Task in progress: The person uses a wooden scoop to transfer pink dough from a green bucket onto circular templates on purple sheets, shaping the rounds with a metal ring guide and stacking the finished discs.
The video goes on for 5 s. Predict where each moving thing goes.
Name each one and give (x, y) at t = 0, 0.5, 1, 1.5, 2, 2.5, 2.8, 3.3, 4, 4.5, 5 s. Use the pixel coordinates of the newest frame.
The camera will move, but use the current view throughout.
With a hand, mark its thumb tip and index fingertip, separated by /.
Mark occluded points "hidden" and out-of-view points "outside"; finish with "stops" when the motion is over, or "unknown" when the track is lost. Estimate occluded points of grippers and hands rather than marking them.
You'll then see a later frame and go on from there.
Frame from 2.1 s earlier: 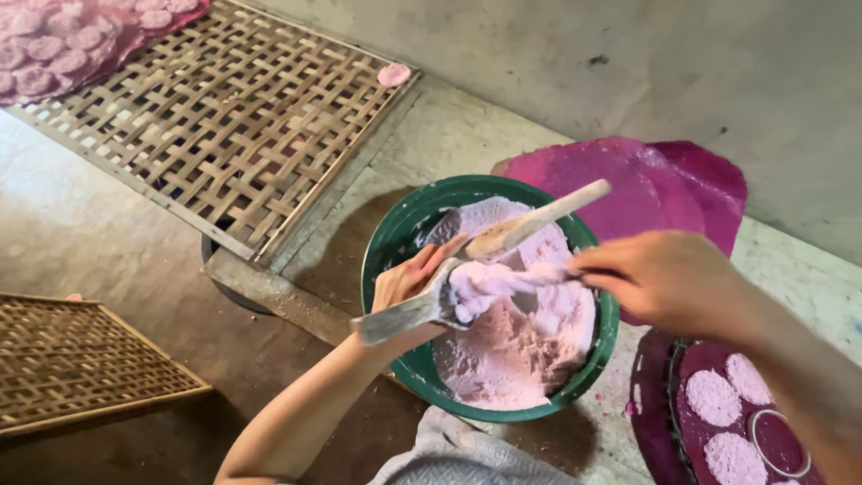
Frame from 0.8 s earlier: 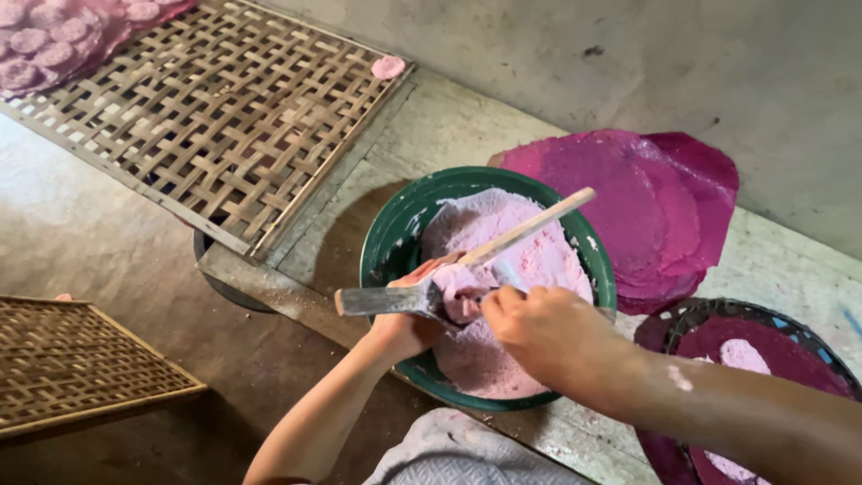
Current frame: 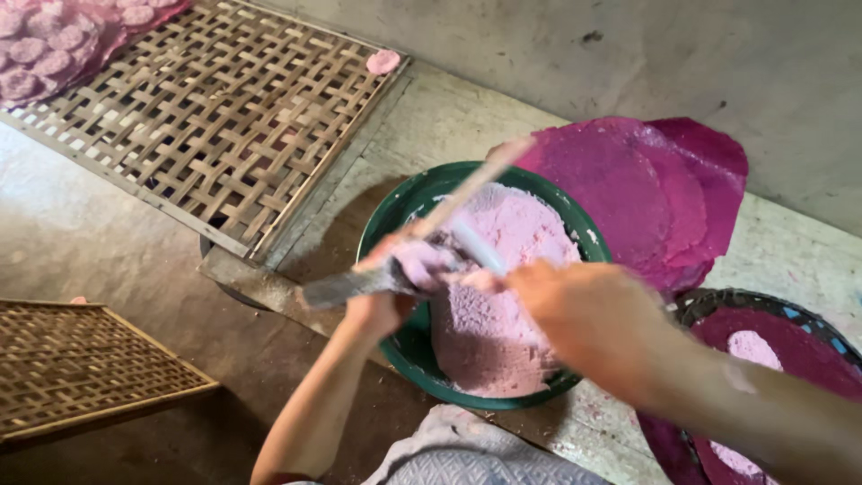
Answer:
wooden dough scoop stick: (482, 280) (464, 298) (480, 313) stops
dough press base with brass barrel: (401, 273) (392, 234) (366, 211) (632, 358) outside outside outside outside outside (850, 394) outside
wooden press plunger: (451, 209) (413, 154) (383, 139) (848, 306) outside outside outside outside outside outside outside
left hand: (415, 253)/(426, 229) (421, 244)/(394, 197) (400, 225)/(392, 197) (647, 412)/(670, 383) outside outside outside (812, 296)/(836, 294) (811, 287)/(831, 296) (800, 278)/(820, 286) (814, 273)/(842, 282)
right hand: (534, 300)/(530, 287) (502, 324)/(493, 298) (517, 348)/(503, 321) outside/(826, 234) outside outside outside outside outside outside outside

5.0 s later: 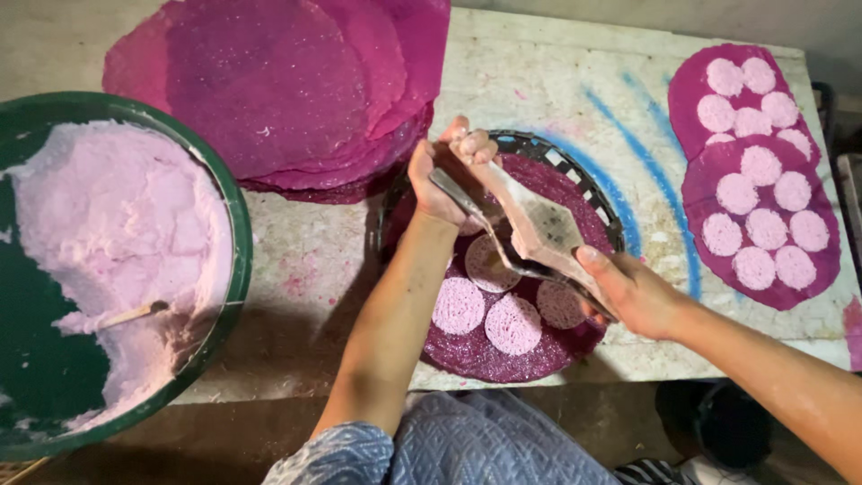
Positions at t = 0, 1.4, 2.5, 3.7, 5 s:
dough press base with brass barrel: (506, 248) (713, 340) (569, 257) (573, 243) (698, 313)
wooden press plunger: (544, 226) (792, 383) (603, 240) (601, 229) (738, 323)
metal ring guide: (493, 264) (545, 258) (546, 259) (546, 259) (520, 206)
left hand: (422, 134)/(452, 134) (555, 290)/(574, 216) (492, 150)/(511, 169) (501, 127)/(520, 140) (526, 242)/(531, 190)
right hand: (584, 250)/(585, 299) (796, 456)/(713, 344) (636, 255)/(643, 300) (634, 241)/(629, 278) (744, 380)/(659, 363)

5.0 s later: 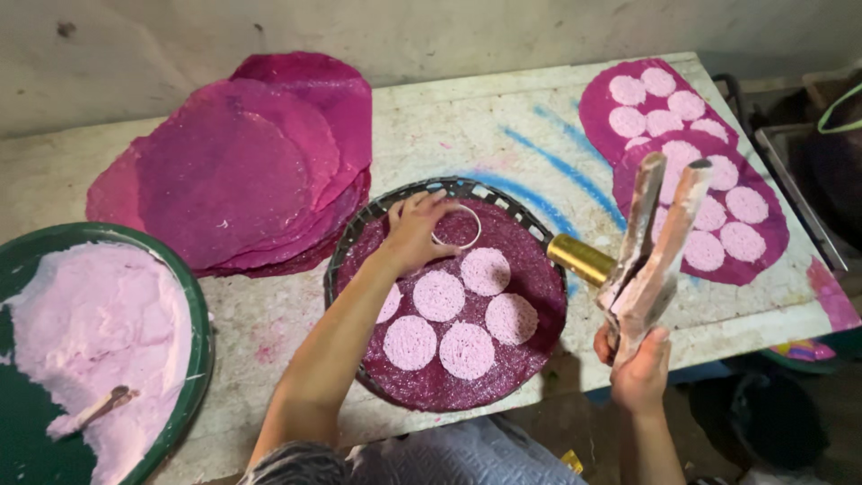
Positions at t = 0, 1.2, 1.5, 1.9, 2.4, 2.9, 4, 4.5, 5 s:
wooden dough scoop stick: (92, 411) (92, 411) (92, 411) (85, 437) (126, 381) (187, 424) outside outside outside
dough press base with brass barrel: (620, 280) outside outside outside outside outside outside outside outside
wooden press plunger: (655, 280) outside outside outside outside outside outside outside outside
metal ring guide: (455, 226) (462, 246) stops
left hand: (460, 255)/(455, 210) outside outside outside outside outside outside outside outside
right hand: (669, 330)/(605, 337) outside (87, 451)/(96, 410) (56, 417)/(19, 371) (130, 363)/(107, 364) (205, 426)/(158, 439) outside outside outside

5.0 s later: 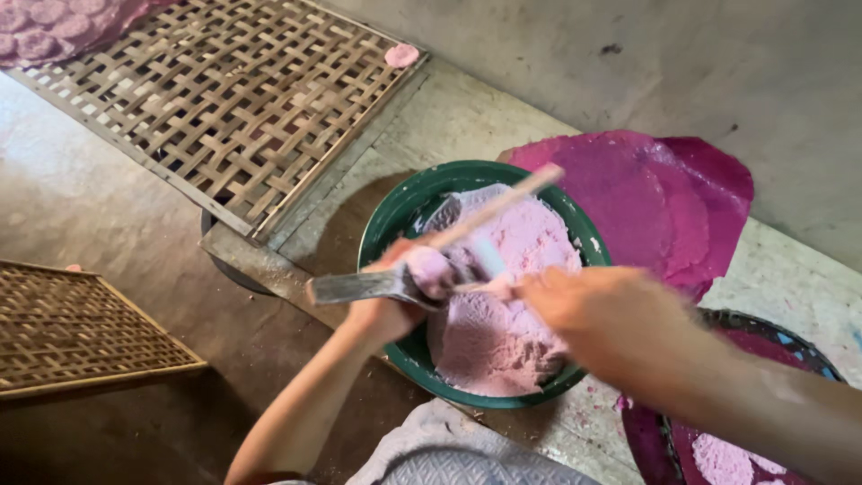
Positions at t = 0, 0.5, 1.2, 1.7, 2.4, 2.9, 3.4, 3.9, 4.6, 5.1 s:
wooden dough scoop stick: (496, 286) (461, 283) (477, 265) (483, 307) (501, 305) stops
dough press base with brass barrel: (418, 279) (432, 280) (400, 245) (358, 201) (709, 427) outside outside outside (838, 454) (796, 415)
wooden press plunger: (465, 226) (496, 226) (414, 149) (385, 130) outside outside outside outside outside (860, 413)
black round lattice tray: (761, 411) (761, 411) (761, 411) (761, 411) (761, 411) (761, 411) (729, 432) (733, 422) (750, 415) (750, 415)
left hand: (400, 239)/(435, 232) (461, 286)/(467, 255) (426, 237)/(387, 176) (394, 223)/(384, 191) outside/(726, 438) outside (764, 307)/(758, 295) (628, 351)/(622, 330) (801, 317)/outside (745, 305)/(761, 294)
right hand: (540, 304)/(517, 280) (502, 296)/(490, 277) (510, 313)/(499, 299) (527, 343)/(516, 317) outside outside outside outside outside outside/(849, 479)

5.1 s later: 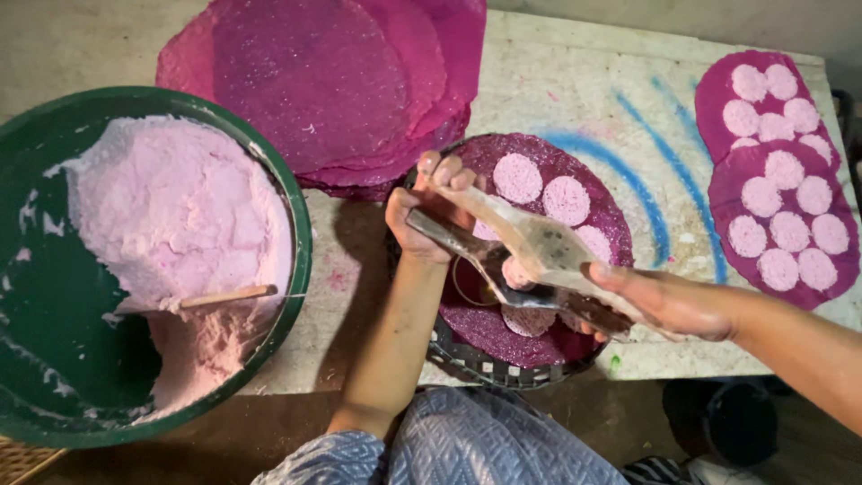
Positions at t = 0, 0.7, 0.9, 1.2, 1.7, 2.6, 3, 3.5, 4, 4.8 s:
dough press base with brass barrel: (498, 276) (494, 263) (484, 244) (461, 255) (484, 258) (598, 277) (632, 291) (664, 299) (664, 286) (468, 168)
wooden press plunger: (545, 248) (533, 241) (524, 232) (503, 240) (519, 233) (663, 295) (690, 321) (726, 331) (719, 316) (501, 140)
metal ring guide: (477, 279) (477, 279) (477, 279) (477, 279) (477, 279) (481, 286) (435, 238) (461, 185) stops
left hand: (407, 192)/(422, 168) (416, 175)/(431, 172) (393, 150)/(420, 153) (384, 161)/(407, 163) (392, 151)/(421, 151) (492, 313)/(461, 239) (444, 264)/(412, 188) (467, 212)/(452, 127) (451, 163)/(443, 130) (367, 66)/(400, 84)
right hand: (593, 269)/(577, 295) (569, 259)/(589, 315) (561, 255)/(561, 284) (541, 262)/(542, 305) (556, 250)/(567, 304) (665, 360)/(599, 294) (691, 373)/(619, 322) (711, 386)/(646, 318) (706, 371)/(643, 308) (542, 150)/(549, 206)

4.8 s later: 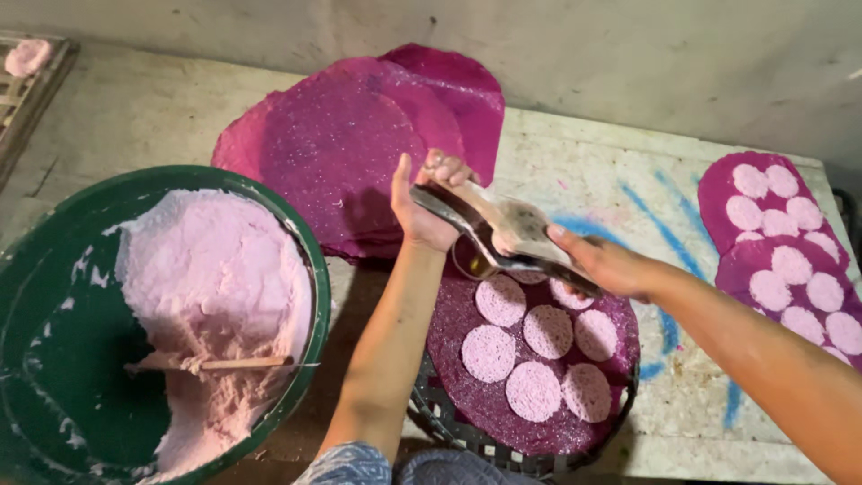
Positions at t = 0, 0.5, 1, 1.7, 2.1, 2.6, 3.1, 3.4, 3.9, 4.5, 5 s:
dough press base with brass barrel: (488, 249) (486, 250) (469, 236) (483, 231) (384, 183) (353, 188) stops
wooden press plunger: (519, 226) (506, 227) (491, 219) (502, 214) (401, 175) (337, 195) stops
metal ring guide: (475, 256) (475, 256) (475, 256) (475, 256) (475, 256) (475, 256) (474, 251) (466, 244) (410, 179) stops
purple sheet with pink dough rounds: (536, 337) (536, 337) (536, 337) (536, 337) (536, 337) (536, 337) (536, 337) (536, 337) (520, 322) (536, 339) (799, 384)
left hand: (401, 153)/(429, 169) (403, 172)/(419, 188) (398, 157)/(414, 171) (400, 149)/(423, 159) (353, 242)/(357, 233) (434, 322)/(425, 305) (418, 335)/(412, 308) (383, 365)/(379, 342) (417, 343)/(411, 317) (452, 306)/(441, 303) (735, 298)/(717, 295)
right hand: (556, 233)/(561, 283) (534, 228)/(554, 270) (523, 228)/(537, 266) (531, 219)/(540, 250) (421, 197)/(443, 211) (465, 226)/(472, 211) (461, 271)/(490, 224) (448, 266)/(479, 211) (560, 237)/(580, 223) (626, 289)/(632, 288) outside

